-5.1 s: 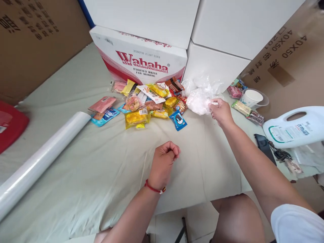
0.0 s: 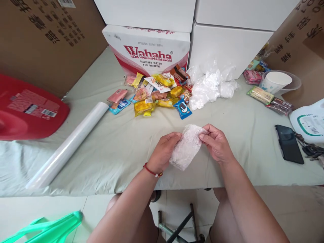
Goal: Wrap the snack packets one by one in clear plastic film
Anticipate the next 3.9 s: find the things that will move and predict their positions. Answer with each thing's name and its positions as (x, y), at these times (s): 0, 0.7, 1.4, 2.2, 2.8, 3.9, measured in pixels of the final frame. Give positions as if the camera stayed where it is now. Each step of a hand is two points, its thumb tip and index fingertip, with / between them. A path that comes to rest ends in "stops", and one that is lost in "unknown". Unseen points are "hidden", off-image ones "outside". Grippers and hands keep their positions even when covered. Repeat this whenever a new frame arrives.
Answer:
clear plastic film sheet: (187, 146) (188, 131) (188, 132) (184, 141) (184, 132) (200, 137)
left hand: (183, 133)/(185, 140) (183, 139)/(187, 142) (188, 144)/(189, 136) (171, 128)/(170, 132) (180, 132)/(177, 133) (176, 125)/(178, 128)
right hand: (199, 135)/(201, 137) (190, 134)/(191, 138) (195, 133)/(193, 132) (198, 128)/(199, 129) (181, 145)/(177, 139) (207, 122)/(204, 129)

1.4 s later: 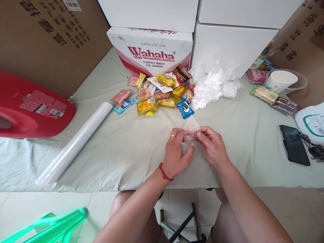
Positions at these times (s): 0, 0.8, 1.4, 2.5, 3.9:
clear plastic film sheet: (190, 131) (187, 140) (187, 131) (202, 136) (183, 136)
left hand: (190, 143)/(192, 136) (174, 127)/(173, 131) (183, 131)/(180, 132) (179, 124)/(181, 128) (156, 120)/(154, 122)
right hand: (198, 133)/(196, 132) (201, 127)/(202, 128) (184, 144)/(180, 138) (210, 122)/(206, 128) (207, 124)/(209, 130)

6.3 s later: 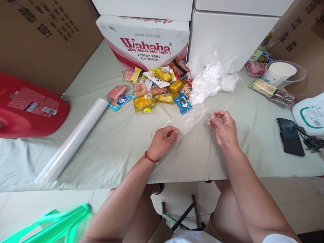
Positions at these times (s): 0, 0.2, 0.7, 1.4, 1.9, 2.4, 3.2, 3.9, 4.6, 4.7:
clear plastic film sheet: (185, 126) (185, 127) (180, 126) (185, 127) (183, 130) (184, 125) (185, 124) (184, 132) (177, 135) (176, 136)
left hand: (180, 132)/(180, 135) (182, 131)/(181, 133) (184, 131)/(183, 132) (188, 132)/(185, 132) (184, 132)/(189, 132) (187, 138)/(183, 125) (183, 135)/(187, 135) (182, 135)/(181, 136) (173, 133)/(171, 138) (169, 132)/(166, 137)
right hand: (210, 116)/(214, 113) (194, 126)/(195, 127) (180, 136)/(182, 134) (183, 134)/(185, 135) (189, 127)/(184, 134) (187, 132)/(187, 134) (184, 136)/(182, 136) (183, 137)/(183, 137) stops

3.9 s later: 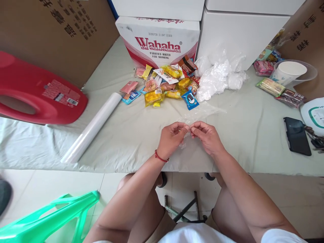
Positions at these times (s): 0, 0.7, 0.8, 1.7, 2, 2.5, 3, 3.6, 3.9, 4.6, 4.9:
clear plastic film sheet: (191, 124) (185, 127) (184, 128) (180, 135) (179, 139) (184, 133) (183, 132) (183, 140) (189, 143) (192, 140) (193, 140)
left hand: (189, 127)/(188, 129) (181, 125)/(179, 130) (178, 124)/(175, 128) (164, 118)/(170, 124) (174, 127)/(174, 132) (180, 126)/(180, 134) (164, 117)/(166, 127) (155, 127)/(153, 128) (153, 130)/(153, 127) (179, 134)/(181, 126) (187, 137)/(187, 123)
right hand: (190, 129)/(191, 129) (189, 128)/(189, 129) (191, 128)/(192, 129) (195, 133)/(196, 137) (187, 139)/(189, 141) (186, 129)/(188, 122) (201, 120)/(203, 126) (211, 125)/(213, 131) (212, 129)/(213, 132) (206, 133)/(208, 135) (200, 129)/(198, 122)

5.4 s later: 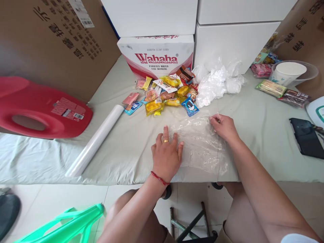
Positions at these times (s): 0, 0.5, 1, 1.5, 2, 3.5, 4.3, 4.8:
clear plastic film sheet: (198, 143) (199, 145) (195, 145) (192, 147) (193, 146) (188, 147) (189, 143) (183, 145)
blue snack packet: (190, 107) (190, 107) (190, 107) (190, 107) (190, 107) (190, 107) (190, 107) (189, 99)
left hand: (181, 143)/(177, 135) (178, 140)/(182, 132) (180, 136)/(175, 126) (180, 144)/(171, 134) (169, 139)/(171, 134) (182, 136)/(183, 128) (184, 142)/(178, 127) (180, 138)/(177, 124)
right hand: (210, 118)/(210, 122) (205, 123)/(204, 127) (204, 124)/(202, 126) (207, 126)/(203, 121) (171, 167)/(162, 158) (193, 137)/(195, 125) (209, 116)/(210, 113) (188, 101)/(192, 93)

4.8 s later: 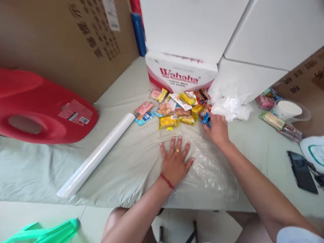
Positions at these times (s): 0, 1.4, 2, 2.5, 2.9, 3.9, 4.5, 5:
blue snack packet: (206, 120) (203, 157) (203, 161) (203, 161) (203, 161) hidden hidden hidden
red-brown snack packet: (207, 109) (207, 109) (205, 112) (215, 124) (202, 157) (195, 160) (199, 162) (200, 160)
left hand: (194, 158)/(191, 143) (188, 154)/(188, 141) (190, 154)/(188, 141) (192, 154)/(187, 141) (189, 153)/(187, 140) (183, 150)/(184, 139) (182, 150)/(184, 138) (176, 149)/(177, 139)
right hand: (205, 122)/(209, 115) (201, 163)/(197, 151) (203, 119)/(206, 109) (218, 124)/(217, 119) (206, 155)/(202, 147) (199, 171)/(192, 154) (200, 170)/(194, 155) (215, 201)/(208, 193)

